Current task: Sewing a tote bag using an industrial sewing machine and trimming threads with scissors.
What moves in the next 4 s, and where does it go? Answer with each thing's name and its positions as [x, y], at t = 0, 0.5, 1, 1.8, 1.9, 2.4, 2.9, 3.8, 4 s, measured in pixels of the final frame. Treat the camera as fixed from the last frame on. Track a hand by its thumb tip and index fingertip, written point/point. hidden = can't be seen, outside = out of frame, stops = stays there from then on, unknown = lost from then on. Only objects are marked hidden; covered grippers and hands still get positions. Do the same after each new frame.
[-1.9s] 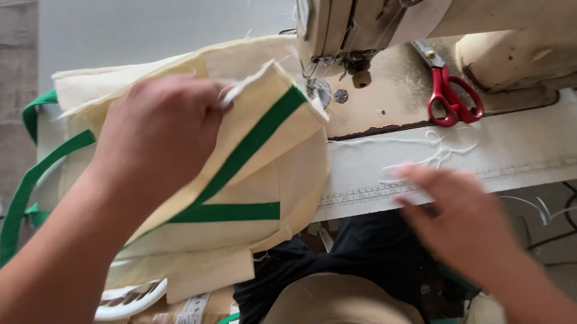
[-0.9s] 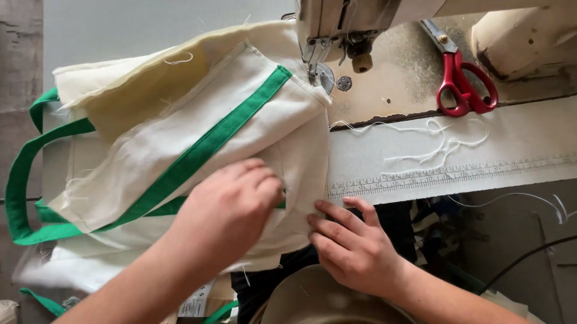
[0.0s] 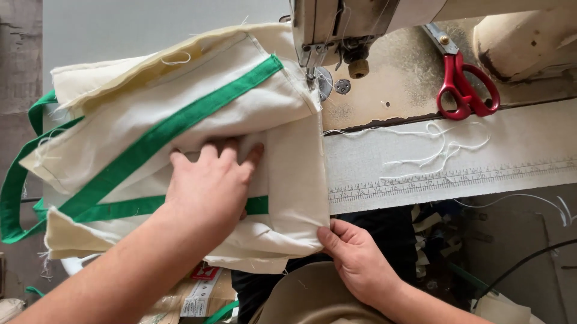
cream tote bag with green straps: [185, 151] [191, 151] [193, 151] [201, 152] [202, 148] [200, 151] [195, 156] [196, 124] [192, 120]
left hand: [239, 201]/[258, 143] [310, 209]/[310, 150] [306, 213]/[315, 149] [286, 137]/[245, 141] [284, 190]/[315, 174] [309, 197]/[310, 196] [326, 172]/[319, 138] [315, 141]/[307, 92] [279, 185]/[255, 137]
right hand: [322, 230]/[305, 227] [320, 228]/[302, 226] [318, 197]/[324, 163] [320, 201]/[330, 173] [326, 202]/[331, 172] [330, 201]/[338, 167] [318, 204]/[322, 162] [318, 175]/[316, 119] [328, 188]/[341, 164]

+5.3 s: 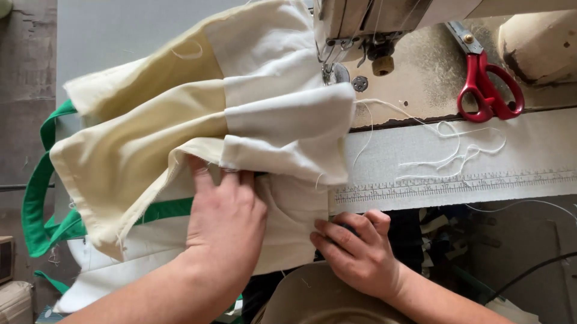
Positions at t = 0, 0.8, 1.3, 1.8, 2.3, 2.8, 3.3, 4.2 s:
cream tote bag with green straps: [207, 148] [216, 144] [214, 142] [208, 137] [220, 136] [215, 134] [217, 129] [218, 127]
left hand: [252, 215]/[256, 185] [287, 130]/[291, 105] [272, 213]/[277, 213] unknown
right hand: [328, 242]/[314, 237] [330, 224]/[327, 197] [327, 196]/[327, 155] [322, 203]/[333, 147] [323, 201]/[342, 149] [323, 202]/[341, 136] [348, 206]/[341, 146] [361, 202]/[334, 139]

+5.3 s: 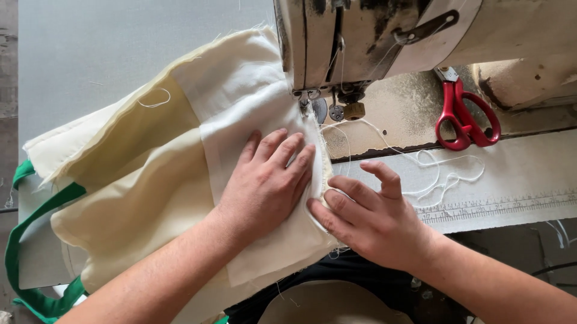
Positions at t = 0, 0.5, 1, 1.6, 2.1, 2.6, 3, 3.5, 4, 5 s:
cream tote bag with green straps: [194, 176] [189, 173] [186, 166] [179, 153] [175, 175] [188, 164] [190, 170] [187, 167] [183, 169] [191, 160]
left hand: [309, 169]/[310, 145] [299, 177]/[306, 148] [299, 174]/[304, 144] [310, 237]/[306, 199] [241, 121]/[239, 137] [259, 233]/[260, 230] [275, 213]/[275, 208] [257, 207]/[252, 197] [247, 219]/[251, 215] [287, 228]/[280, 179]
right hand: [328, 203]/[316, 207] [329, 215]/[332, 185] [320, 202]/[314, 164] [328, 196]/[339, 183] [288, 257]/[273, 244] [325, 273]/[311, 274] [307, 251]/[308, 238] [296, 256]/[307, 227] [295, 259]/[300, 233] [307, 275]/[312, 251]

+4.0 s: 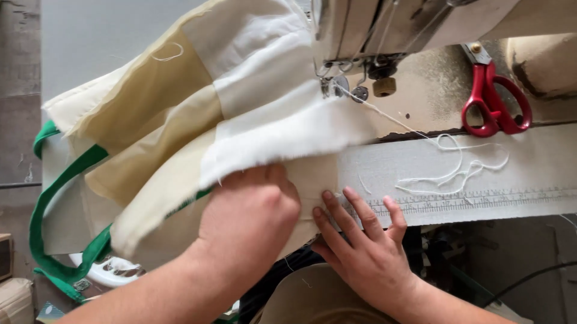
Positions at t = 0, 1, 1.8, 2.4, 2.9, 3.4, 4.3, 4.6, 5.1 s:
cream tote bag with green straps: [203, 144] [212, 135] [212, 134] [215, 130] [216, 126] [211, 120] [207, 119] stops
left hand: [264, 197]/[268, 193] [304, 208]/[298, 160] [297, 180]/[305, 170] [307, 171]/[330, 151] [315, 186]/[315, 180] [320, 188]/[336, 159] [313, 141]/[327, 134] [314, 162]/[317, 158] [307, 168]/[314, 169]
right hand: [310, 239]/[317, 213] [322, 255]/[328, 232] [324, 256]/[330, 235] [325, 256]/[330, 234] [325, 255]/[329, 232] [322, 252]/[328, 229] [316, 229]/[324, 198] [316, 225]/[325, 200] [335, 166]/[334, 149]

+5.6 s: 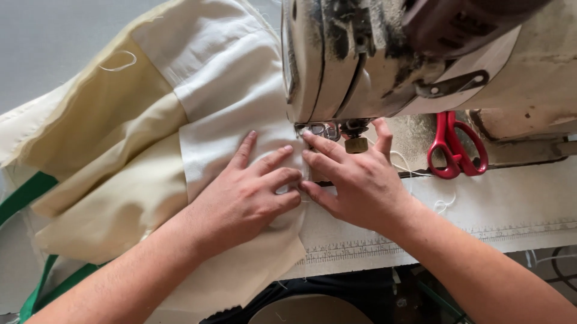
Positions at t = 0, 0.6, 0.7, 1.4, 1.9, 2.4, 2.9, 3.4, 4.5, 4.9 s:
cream tote bag with green straps: [167, 162] [158, 170] [160, 167] [159, 168] [165, 170] [166, 170] [162, 170] [162, 171] [159, 158] [158, 159]
left hand: [275, 199]/[291, 198] [281, 170]/[289, 174] [290, 182]/[288, 183] [285, 177]/[283, 180] [286, 188]/[292, 185] [287, 185]/[298, 180] [285, 192]/[287, 191] [284, 196]/[293, 194] [284, 160]/[282, 158] [283, 171]/[292, 160]
right hand: [302, 180]/[307, 155] [304, 234]/[294, 218] [304, 232]/[297, 222] [288, 255]/[287, 228] [307, 247]/[302, 243] [313, 197]/[323, 193] [310, 185]/[308, 189] [301, 178]/[306, 163] [310, 169]/[307, 155] [305, 168]/[303, 171]

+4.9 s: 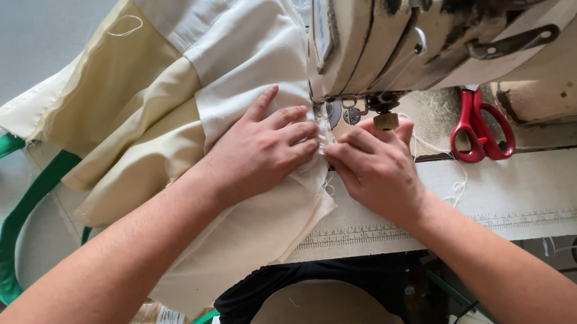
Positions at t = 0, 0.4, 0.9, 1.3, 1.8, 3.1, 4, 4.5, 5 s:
cream tote bag with green straps: [180, 140] [181, 139] [183, 128] [182, 127] [181, 130] [181, 125] [177, 115] [176, 125] [182, 94]
left hand: [305, 153]/[314, 142] [304, 155]/[312, 148] [312, 149]/[314, 139] [311, 130]/[319, 125] [303, 125]/[297, 131] [313, 144]/[312, 122] [313, 131]/[304, 117] [308, 134]/[300, 124] [314, 132]/[298, 101]
right hand: [328, 150]/[326, 152] [331, 159]/[326, 154] [335, 158]/[323, 142] [344, 140]/[324, 126] [325, 128]/[326, 125] [329, 143]/[321, 127] unknown

